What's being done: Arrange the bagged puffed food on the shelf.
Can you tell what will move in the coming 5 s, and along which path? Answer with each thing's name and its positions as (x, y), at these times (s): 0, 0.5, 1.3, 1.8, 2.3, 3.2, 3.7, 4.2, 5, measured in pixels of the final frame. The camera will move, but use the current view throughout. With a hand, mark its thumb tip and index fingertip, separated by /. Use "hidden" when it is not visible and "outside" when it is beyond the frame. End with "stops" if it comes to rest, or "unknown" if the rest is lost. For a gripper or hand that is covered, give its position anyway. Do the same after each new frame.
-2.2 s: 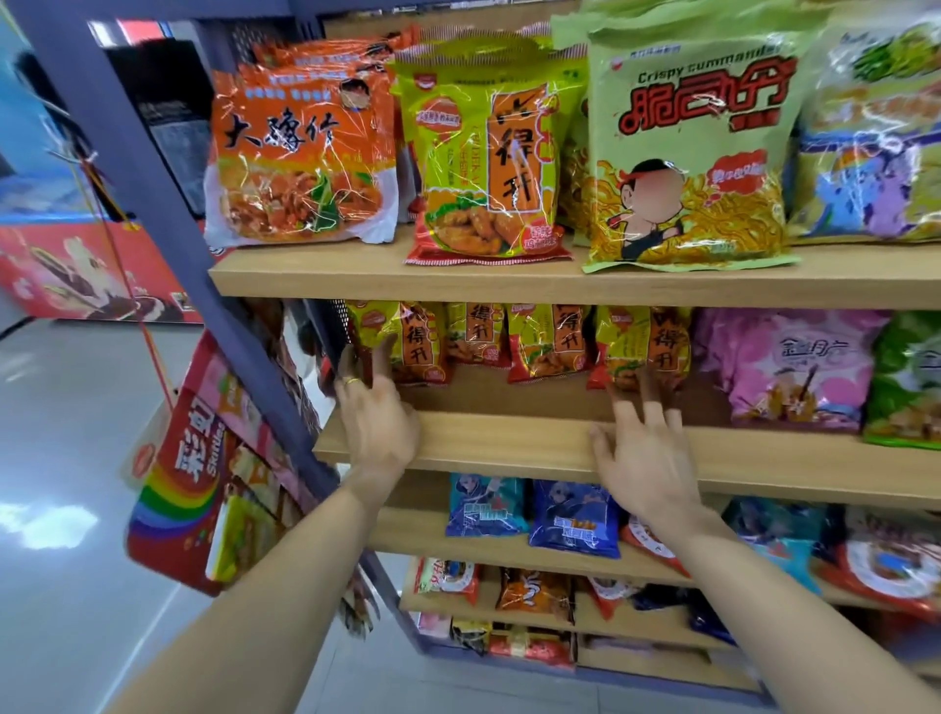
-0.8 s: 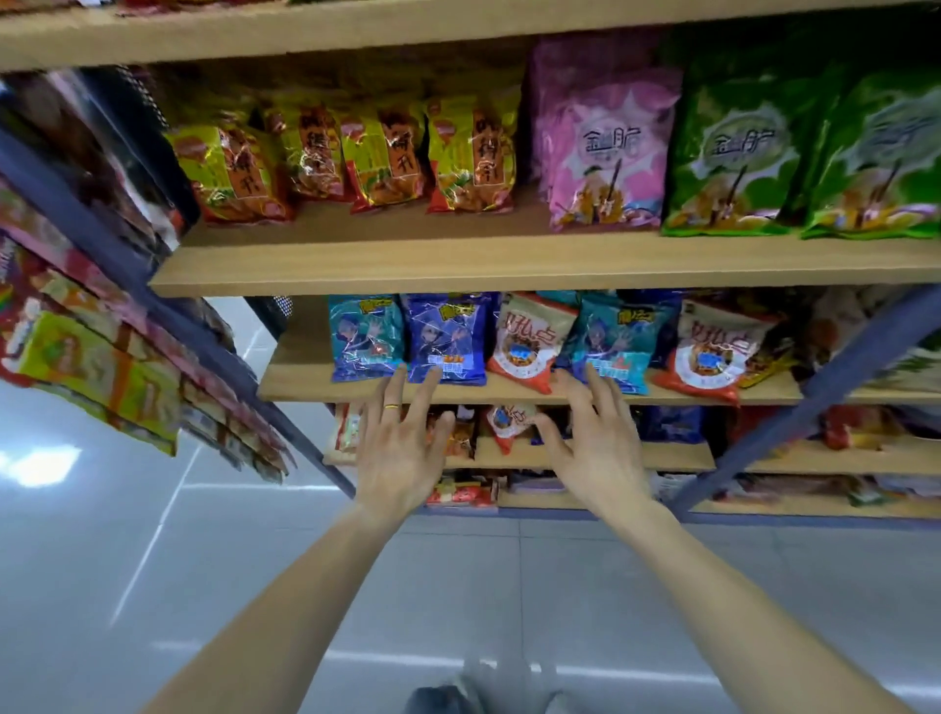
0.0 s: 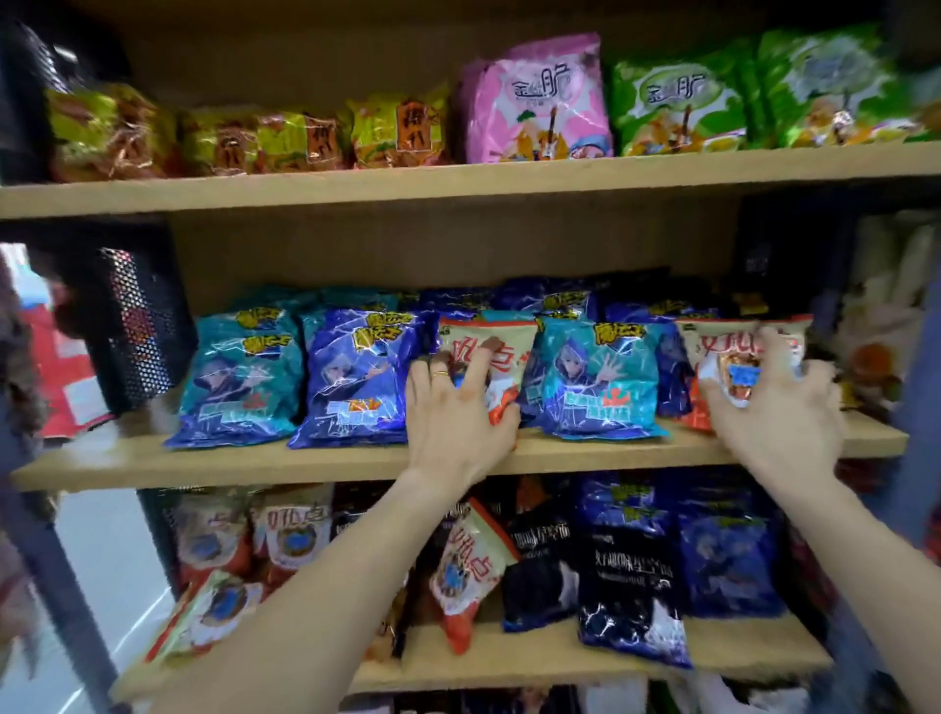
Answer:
red and cream snack bag: (491, 365) (454, 364) (348, 595) (233, 641) (219, 636) hidden hidden hidden hidden
red and cream snack bag: (740, 369) (543, 376) (434, 598) (306, 649) (281, 625) (262, 565) (269, 567) (272, 575) (272, 575)
red and cream snack bag: (210, 614) (210, 614) (210, 614) (210, 614) (188, 627) (224, 565) (192, 552) (192, 563) (192, 563)
left hand: (516, 402)/(480, 350) (511, 406)/(466, 339) (349, 611)/(315, 546) (251, 648)/(234, 627) (186, 595)/(199, 607) (188, 587)/(188, 522) (203, 586)/(199, 541) (254, 607)/(242, 552) (312, 649)/(316, 595)
right hand: (711, 378)/(771, 340) (511, 394)/(591, 329) (378, 659)/(430, 557) (272, 657)/(323, 616) (253, 644)/(275, 613) (238, 581)/(265, 557) (243, 577)/(285, 541) (321, 658)/(349, 582) (445, 583)/(493, 576)

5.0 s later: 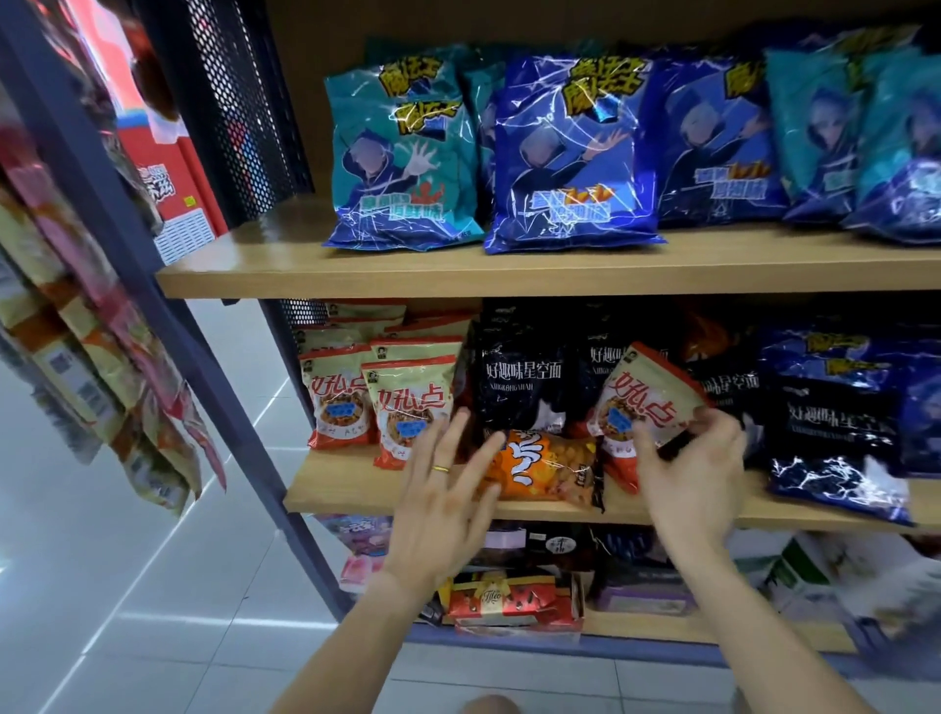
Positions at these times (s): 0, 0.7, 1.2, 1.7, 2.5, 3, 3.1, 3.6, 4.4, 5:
red and cream snack bag: (643, 412) (515, 385) (323, 424) (332, 419) stops
orange snack bag: (541, 468) (541, 468) (541, 468) (525, 464) (874, 480) (869, 444) (820, 418) (735, 380) (782, 396) (833, 387)
black snack bag: (731, 403) (731, 403) (731, 403) (731, 403) (731, 414) (573, 405) (560, 406) (544, 406) (547, 395) (547, 395)
black snack bag: (838, 446) (838, 446) (838, 446) (838, 446) (838, 446) (838, 446) (838, 446) (838, 446) (835, 460) (695, 406)
left hand: (494, 482)/(492, 431) (505, 489)/(456, 430) (356, 446)/(305, 410) (387, 469)/(364, 432) (706, 440)/(669, 412) (547, 430)/(535, 412) (528, 435)/(513, 411) (566, 469)/(554, 424) (750, 465)/(732, 415) (626, 463)/(633, 407)
right hand: (640, 428)/(698, 424) (552, 398)/(570, 371) (399, 436)/(398, 404) (542, 475)/(555, 433) (872, 532)/(937, 497) (841, 474)/(897, 453) (793, 451)/(854, 432) (705, 443)/(740, 441) (917, 503)/outside (776, 442)/(795, 418)

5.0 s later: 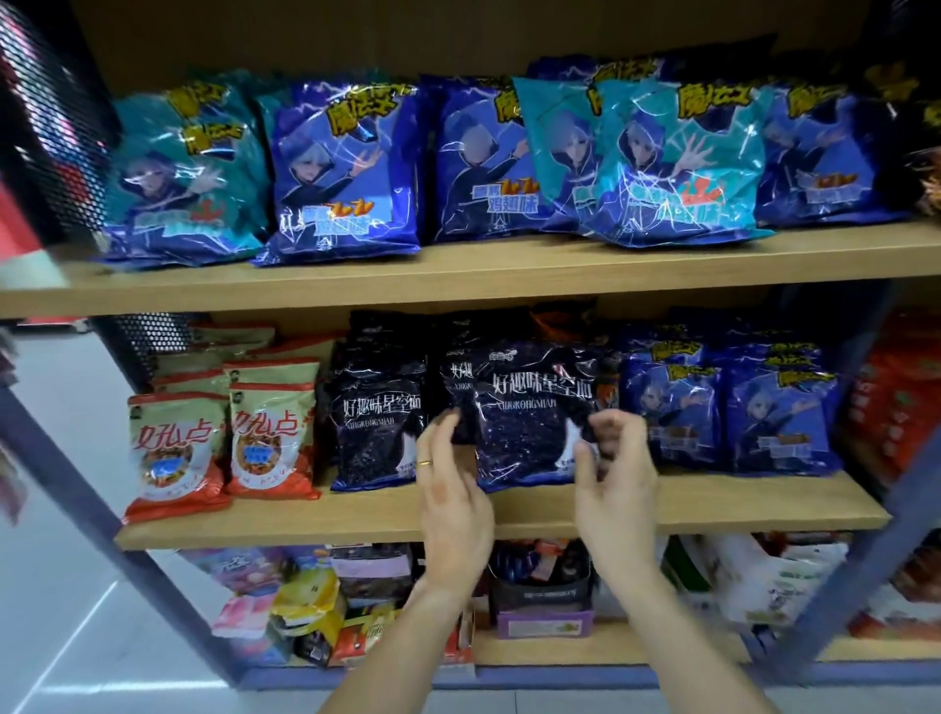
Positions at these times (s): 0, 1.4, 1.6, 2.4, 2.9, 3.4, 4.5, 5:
black snack bag: (529, 414) (483, 413) stops
teal snack bags: (679, 162) (679, 162) (626, 176) (546, 159) (429, 153) (413, 148) (723, 113) (794, 73)
blue snack bag: (343, 171) (343, 171) (343, 171) (321, 170) (327, 170) (313, 165) (488, 165) (481, 168)
left hand: (452, 475)/(453, 416) (586, 144)/(542, 100) (647, 156)/(541, 155) (396, 58)/(366, 84) (329, 183)/(280, 171) (327, 168)/(262, 89) (595, 184)/(580, 65) (614, 200)/(607, 56)
right hand: (579, 444)/(591, 419) (719, 153)/(789, 116) (646, 175)/(735, 134) (541, 156)/(571, 143) (424, 146)/(443, 164) (412, 156)/(419, 145) (726, 115)/(753, 85) (791, 79)/(821, 51)

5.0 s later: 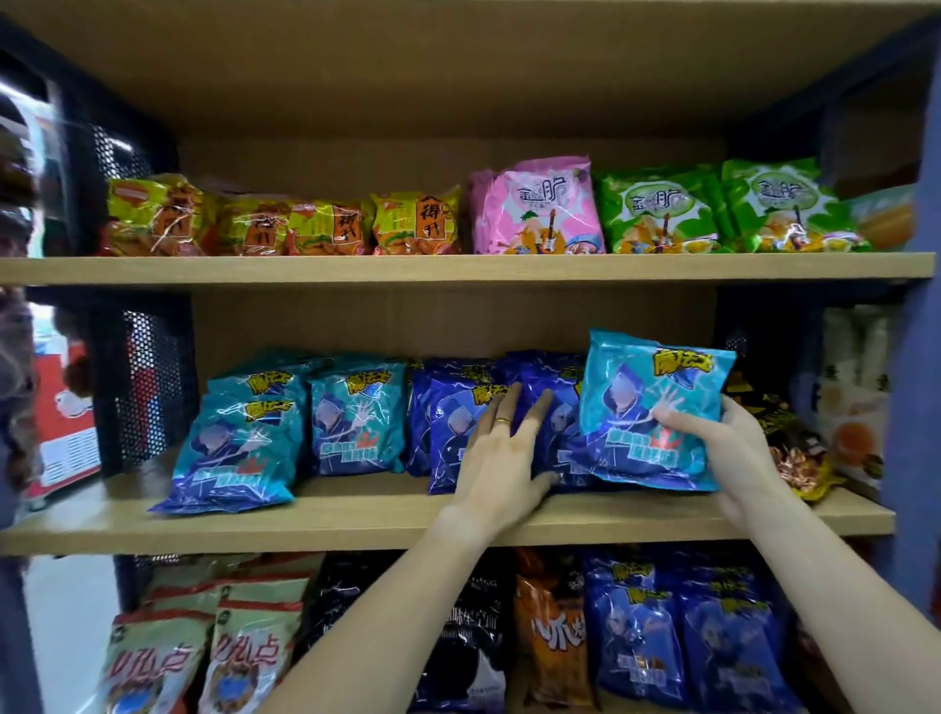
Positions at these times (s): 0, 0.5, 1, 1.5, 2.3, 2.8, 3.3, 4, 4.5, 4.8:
teal snack bags: (653, 411) (378, 435) (341, 440) (345, 435) stops
teal snack bag: (235, 449) (249, 447) (255, 434) (237, 435) stops
black and yellow snack bag: (794, 456) (794, 456) (794, 456) (794, 456) (794, 456) (794, 456) (776, 444) (787, 444) stops
left hand: (557, 471)/(544, 386) (263, 452)/(225, 419) (261, 482)/(227, 443) (314, 490)/(309, 432) (391, 480)/(388, 431) (580, 494)/(574, 460) (586, 496)/(587, 464) (587, 502)/(588, 468) (499, 561)/(483, 508) (475, 569)/(479, 510)
right hand: (650, 417)/(668, 395) (396, 436)/(418, 426) (349, 453)/(382, 400) (357, 480)/(377, 404) (441, 472)/(460, 425) (656, 485)/(675, 466) (777, 480)/(808, 425) (769, 481)/(822, 448) (644, 552)/(662, 513) (638, 577)/(661, 518)

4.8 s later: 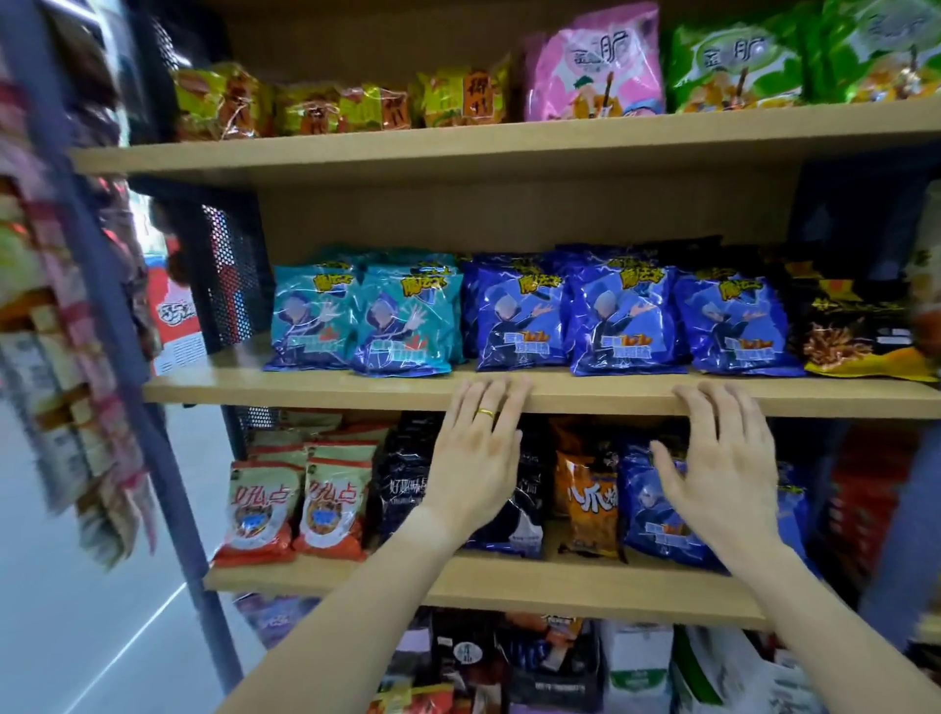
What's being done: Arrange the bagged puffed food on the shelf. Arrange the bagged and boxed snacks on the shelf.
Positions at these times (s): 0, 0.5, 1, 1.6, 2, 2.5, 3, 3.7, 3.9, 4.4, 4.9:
left hand: (512, 426)/(518, 378) (517, 417)/(516, 387) (529, 382)/(517, 395) (449, 39)/(410, 120) outside outside/(492, 97) unknown
right hand: (663, 443)/(692, 393) (658, 417)/(687, 393) (636, 382)/(674, 402) (638, 6)/(661, 56) outside outside unknown

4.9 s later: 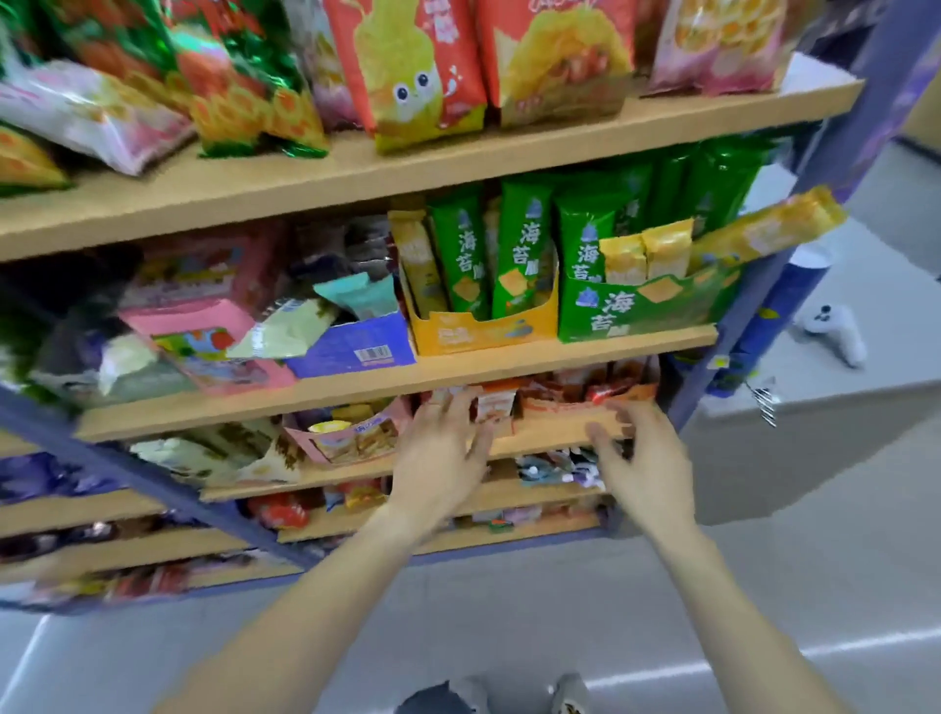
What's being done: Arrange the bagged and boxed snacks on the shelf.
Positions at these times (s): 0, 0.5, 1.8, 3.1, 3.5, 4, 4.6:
pair of yellow snack packs: (647, 255) (647, 255) (687, 196) (465, 264) (465, 276) (463, 285) (489, 271)
yellow snack pack: (765, 231) (765, 231) (903, 110) (536, 120) stops
green seaweed snack pack: (523, 247) (523, 247) (523, 247) (523, 247) (502, 227) (572, 217) (658, 233)
left hand: (486, 423)/(473, 393) (500, 331)/(481, 291) (674, 205)/(658, 169) (438, 289)/(452, 217) (453, 279)/(467, 234) (439, 295)/(458, 245) (501, 268)/(455, 255)
right hand: (594, 430)/(606, 410) (580, 329)/(600, 296) (826, 146)/(931, 100) (471, 292)/(481, 251) (494, 251)/(528, 249) (536, 240)/(587, 229) (638, 255)/(674, 249)

